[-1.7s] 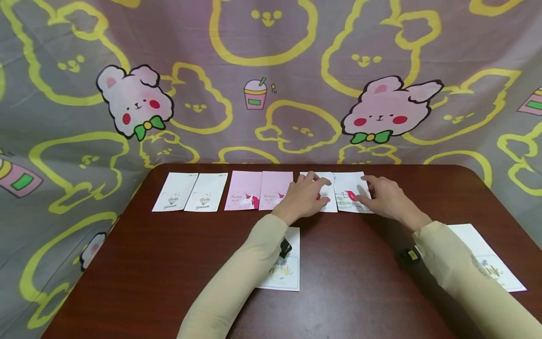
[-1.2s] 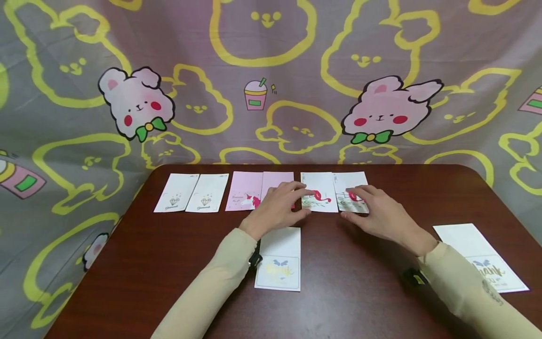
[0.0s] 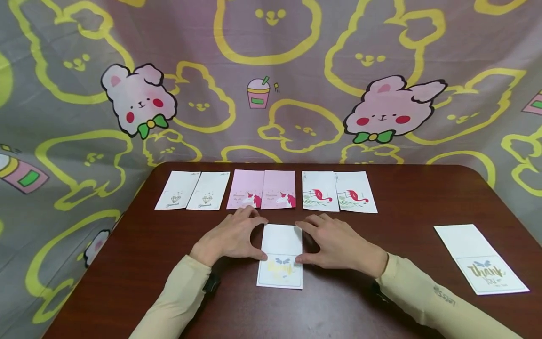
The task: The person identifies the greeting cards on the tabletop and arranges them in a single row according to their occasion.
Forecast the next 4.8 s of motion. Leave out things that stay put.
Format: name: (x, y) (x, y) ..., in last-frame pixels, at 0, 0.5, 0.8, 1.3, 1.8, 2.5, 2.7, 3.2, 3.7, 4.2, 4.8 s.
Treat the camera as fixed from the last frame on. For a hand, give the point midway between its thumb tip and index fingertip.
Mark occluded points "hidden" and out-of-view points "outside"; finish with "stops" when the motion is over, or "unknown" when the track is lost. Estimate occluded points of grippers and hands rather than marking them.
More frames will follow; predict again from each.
white thank-you card with gold lettering: (281, 255) (285, 258) (289, 256) (290, 254) (292, 251) (311, 223) (317, 221) (335, 215) (356, 212) (384, 204) (401, 199)
left hand: (268, 241) (271, 242) (272, 243) (280, 235) (283, 230) (291, 209) (297, 206) (315, 201) (336, 199) (363, 197) (391, 218)
right hand: (296, 243) (300, 246) (305, 245) (305, 244) (307, 237) (329, 215) (334, 216) (352, 212) (375, 208) (404, 202) (420, 197)

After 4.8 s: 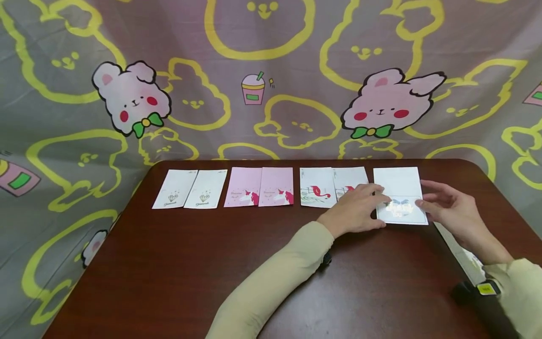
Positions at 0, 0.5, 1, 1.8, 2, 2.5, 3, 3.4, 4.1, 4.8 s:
white thank-you card with gold lettering: (467, 257) (467, 257) (467, 257) (467, 257) (467, 257) (467, 257) (474, 252) (450, 258) (433, 264) (429, 262)
left hand: (389, 214) (395, 211) (392, 209) (391, 210) (396, 210) (396, 217) (398, 218) (412, 238) (405, 249) (403, 244)
right hand: (418, 192) (421, 185) (415, 184) (414, 192) (423, 195) (466, 225) (466, 233) (446, 242) (426, 245) (426, 246)

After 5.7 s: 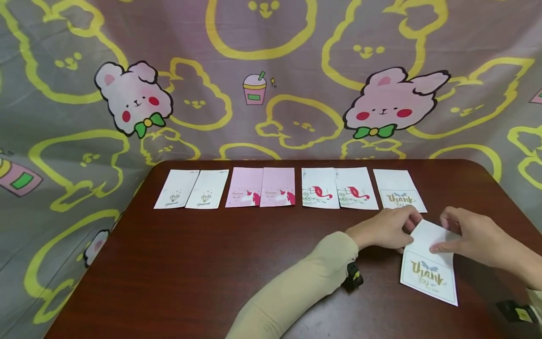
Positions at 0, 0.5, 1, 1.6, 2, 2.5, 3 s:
white thank-you card with gold lettering: (429, 259) (439, 232) (440, 206) (445, 195) (450, 188) (444, 187) (440, 188)
left hand: (418, 232) (418, 209) (415, 188) (412, 184) (418, 199) (418, 207) (418, 207)
right hand: (438, 242) (457, 214) (462, 211) (471, 202) (473, 191) (464, 191) (462, 194)

